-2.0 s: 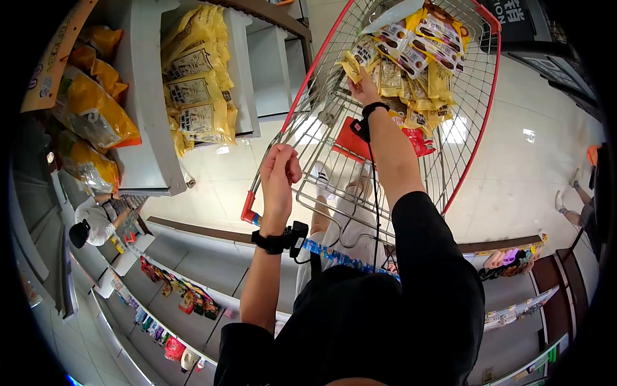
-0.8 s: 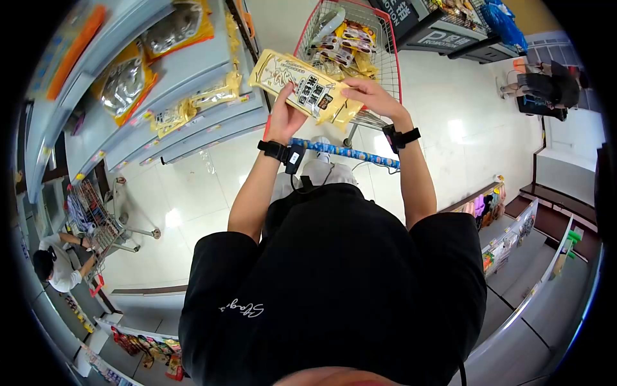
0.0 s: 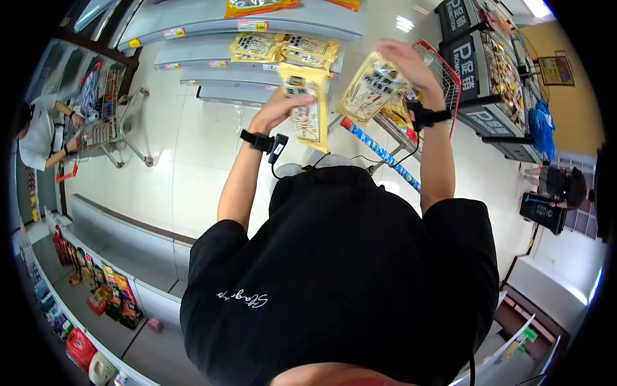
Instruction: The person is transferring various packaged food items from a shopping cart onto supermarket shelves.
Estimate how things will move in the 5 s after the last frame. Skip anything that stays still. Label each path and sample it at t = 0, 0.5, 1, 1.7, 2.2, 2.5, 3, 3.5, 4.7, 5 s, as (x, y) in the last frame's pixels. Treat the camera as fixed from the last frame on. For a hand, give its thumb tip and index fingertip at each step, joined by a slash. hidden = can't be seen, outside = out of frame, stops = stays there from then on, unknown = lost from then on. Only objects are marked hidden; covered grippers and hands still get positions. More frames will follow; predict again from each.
yellow rice noodle packet: (371, 87) (314, 88) (279, 49) (312, 36) hidden hidden hidden hidden hidden hidden
yellow rice noodle packet: (308, 106) (307, 86) (277, 49) (308, 35) hidden hidden hidden hidden hidden hidden
left hand: (313, 97)/(318, 78) (305, 71)/(310, 70) (309, 54)/(303, 43) (311, 35)/(306, 25) (299, 35)/(288, 25) (306, 43)/(297, 31) (329, 43)/(320, 32) (323, 43)/(320, 36) unknown
right hand: (379, 50)/(376, 52) (371, 57)/(363, 60) (415, 116)/(408, 114) (410, 169)/(405, 165) (410, 171)/(407, 164) (409, 165)/(405, 159) (405, 165)/(400, 160) (401, 166)/(397, 162) unknown

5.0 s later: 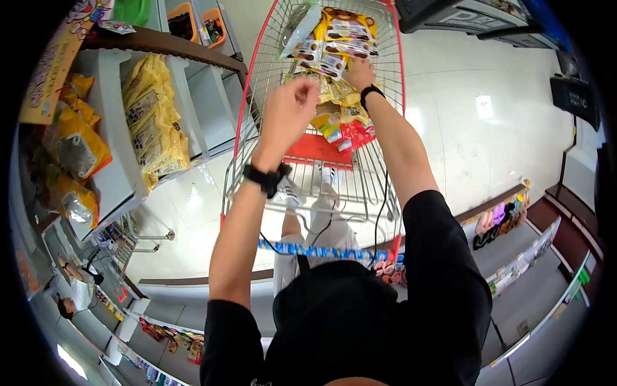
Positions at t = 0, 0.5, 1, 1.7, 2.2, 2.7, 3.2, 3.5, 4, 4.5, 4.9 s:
yellow rice noodle packet: hidden (355, 72) (347, 126) (180, 297) (152, 293) (141, 275) (133, 221) (123, 193) (127, 173) hidden hidden
yellow rice noodle packet: hidden (353, 75) (339, 125) (170, 294) (149, 292) (135, 275) (135, 227) (137, 231) (133, 235) (122, 171) (132, 166)
left hand: (315, 89)/(314, 90) (304, 127)/(307, 128) (331, 144)/(343, 152) (184, 310)/(177, 291) (144, 296)/(144, 280) (143, 276)/(141, 258) (132, 225)/(133, 215) (132, 231)/(133, 223) (129, 236)/(130, 229) (120, 171)/(123, 168) (136, 164)/(139, 163)
right hand: (343, 73)/(353, 57) (350, 80)/(355, 68) (341, 149)/(351, 124) (200, 309)/(196, 291) (164, 303)/(151, 292) (138, 275)/(129, 277) (139, 227)/(139, 218) (126, 187)/(128, 185) (135, 168)/(136, 168) (142, 209)/(143, 205) (127, 231)/(129, 231)

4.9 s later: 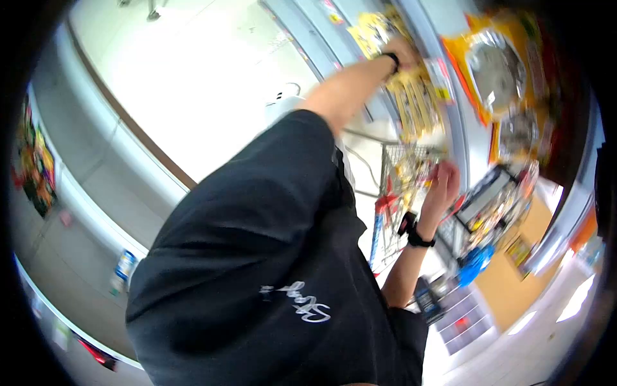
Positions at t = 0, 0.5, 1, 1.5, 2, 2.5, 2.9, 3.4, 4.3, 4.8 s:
yellow rice noodle packet: hidden hidden hidden hidden hidden hidden (419, 200) (416, 195) (442, 321) (393, 290)
yellow rice noodle packet: hidden hidden hidden hidden hidden hidden hidden (412, 194) (437, 320) (378, 289)
left hand: (409, 61)/(403, 58) (434, 124)/(413, 125) (388, 320)/(383, 314) (378, 376)/(371, 376) (500, 347)/(494, 346) (506, 263)/(501, 261) (471, 225)/(465, 228) (457, 214)/(453, 220) (435, 322)/(438, 315) (395, 306)/(402, 284)
right hand: (444, 163)/(442, 163) (473, 224)/(475, 217) (347, 300)/(357, 295) (320, 305)/(321, 298) (386, 349)/(382, 342) (457, 231)/(454, 225) (418, 195)/(419, 203) (414, 192)/(416, 199) (427, 332)/(440, 329) (395, 308)/(406, 288)

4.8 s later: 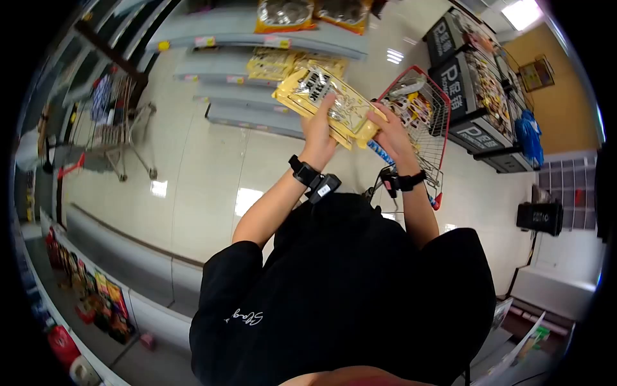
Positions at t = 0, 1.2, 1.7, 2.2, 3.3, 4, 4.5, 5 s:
yellow rice noodle packet: (328, 100) (335, 77) hidden hidden hidden hidden hidden hidden
yellow rice noodle packet: (320, 110) (258, 64) (264, 74) (266, 96) (342, 39) (324, 39) (318, 38) hidden
left hand: (332, 99)/(325, 92) (249, 62)/(251, 61) (263, 74)/(262, 71) (266, 98)/(269, 95) (278, 110)/(281, 111) (276, 112)/(279, 112) (277, 104)/(281, 106) (262, 88)/(265, 88)
right hand: (363, 115)/(359, 105) (338, 61)/(342, 61) (276, 70)/(271, 70) (267, 87)/(270, 88) (349, 43)/(348, 48) (327, 47)/(324, 43) (320, 46)/(321, 41) (294, 71)/(293, 70)

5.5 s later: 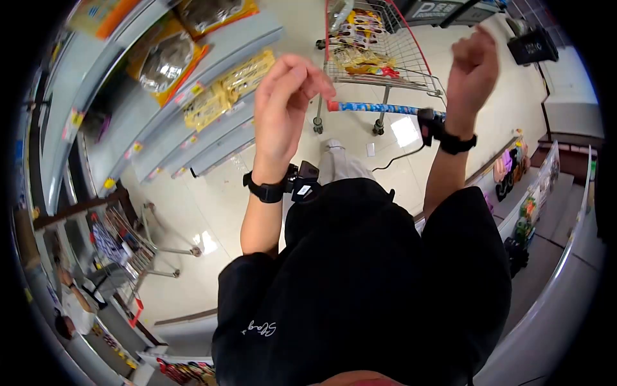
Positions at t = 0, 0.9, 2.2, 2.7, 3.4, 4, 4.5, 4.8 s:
yellow rice noodle packet: hidden (377, 46) (387, 16) (324, 126) (204, 93) (186, 83) (181, 101) (181, 101)
yellow rice noodle packet: hidden hidden (385, 12) (284, 145) (229, 198) (212, 201) (201, 181) (196, 122)
left hand: (294, 68)/(310, 70) (340, 23)/(329, 15) (380, 23)/(373, 23) (291, 142)/(284, 134) (234, 199)/(233, 197) (224, 195)/(224, 192) (211, 176)/(214, 173) (199, 138)/(210, 116)
right hand: (475, 38)/(466, 27) (370, 39)/(378, 41) (395, 33)/(393, 28) (318, 142)/(304, 114) (207, 89)/(197, 83) (187, 84)/(180, 72) (196, 119)/(188, 113) (219, 114)/(213, 104)

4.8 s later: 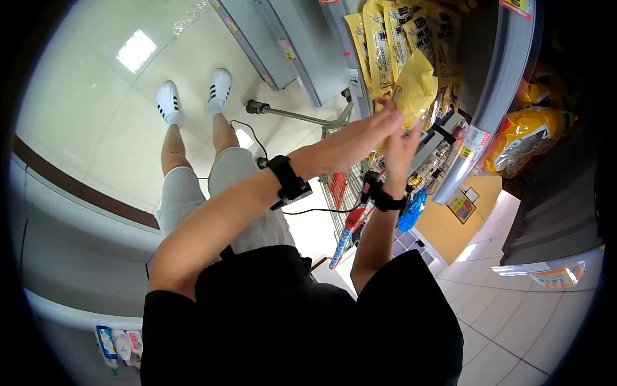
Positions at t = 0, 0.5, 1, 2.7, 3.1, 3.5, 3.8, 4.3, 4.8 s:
yellow rice noodle packet: (413, 92) (442, 91) (440, 122) hidden hidden hidden hidden hidden hidden
yellow rice noodle packets: (343, 139) (343, 139) (343, 139) (343, 139) (343, 139) (342, 140) (344, 137) (374, 212) (374, 260)
yellow rice noodle packet: hidden hidden hidden (338, 168) (338, 168) (338, 168) (343, 172) (377, 220) (374, 244)
left hand: (394, 112)/(400, 107) (365, 144)/(360, 147) (392, 176)/(385, 175) (428, 212)/(425, 208) (368, 161)/(366, 151) (350, 156)/(353, 139) (350, 149)/(350, 142) (394, 223)/(385, 214) (385, 267)/(383, 257)
right hand: (390, 115)/(404, 98) (435, 90)/(446, 86) (412, 156)/(415, 145) (423, 223)/(421, 220) (358, 177)/(359, 178) (348, 179)/(351, 178) (355, 188)/(355, 186) (391, 242)/(398, 242) (396, 268)/(404, 268)

